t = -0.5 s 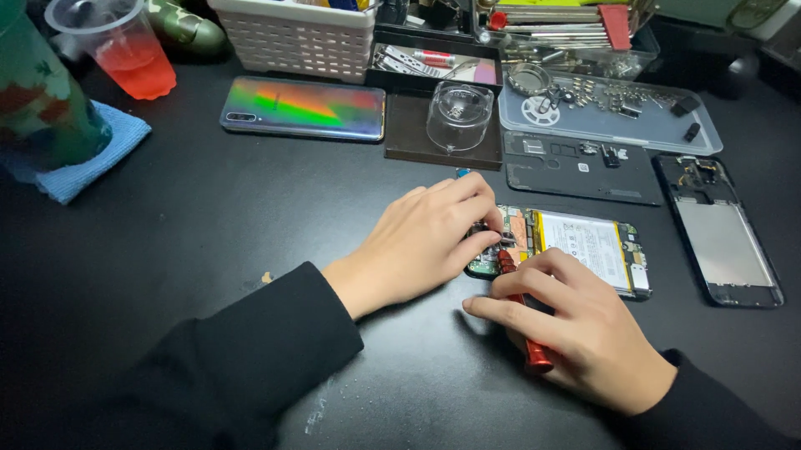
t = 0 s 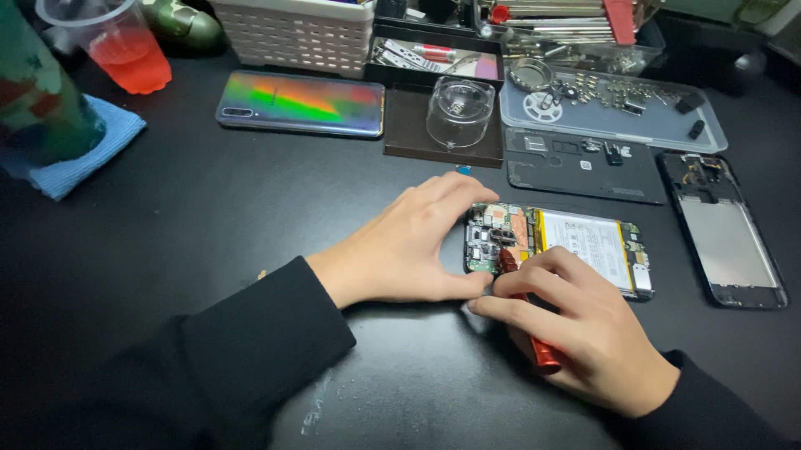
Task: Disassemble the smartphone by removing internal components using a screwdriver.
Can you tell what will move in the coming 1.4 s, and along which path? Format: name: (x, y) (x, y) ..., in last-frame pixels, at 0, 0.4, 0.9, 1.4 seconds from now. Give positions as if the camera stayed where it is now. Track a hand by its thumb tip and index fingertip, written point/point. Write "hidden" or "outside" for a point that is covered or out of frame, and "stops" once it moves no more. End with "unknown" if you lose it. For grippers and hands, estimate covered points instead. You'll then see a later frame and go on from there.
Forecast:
red precision screwdriver: (527, 306) (641, 256) (614, 192) (594, 190)
left hand: (482, 280)/(497, 205) (490, 285)/(500, 211) (490, 284)/(494, 221) (489, 283)/(493, 224)
right hand: (510, 315)/(473, 303) (613, 236)/(591, 228) (625, 174)/(586, 190) (599, 171)/(570, 192)

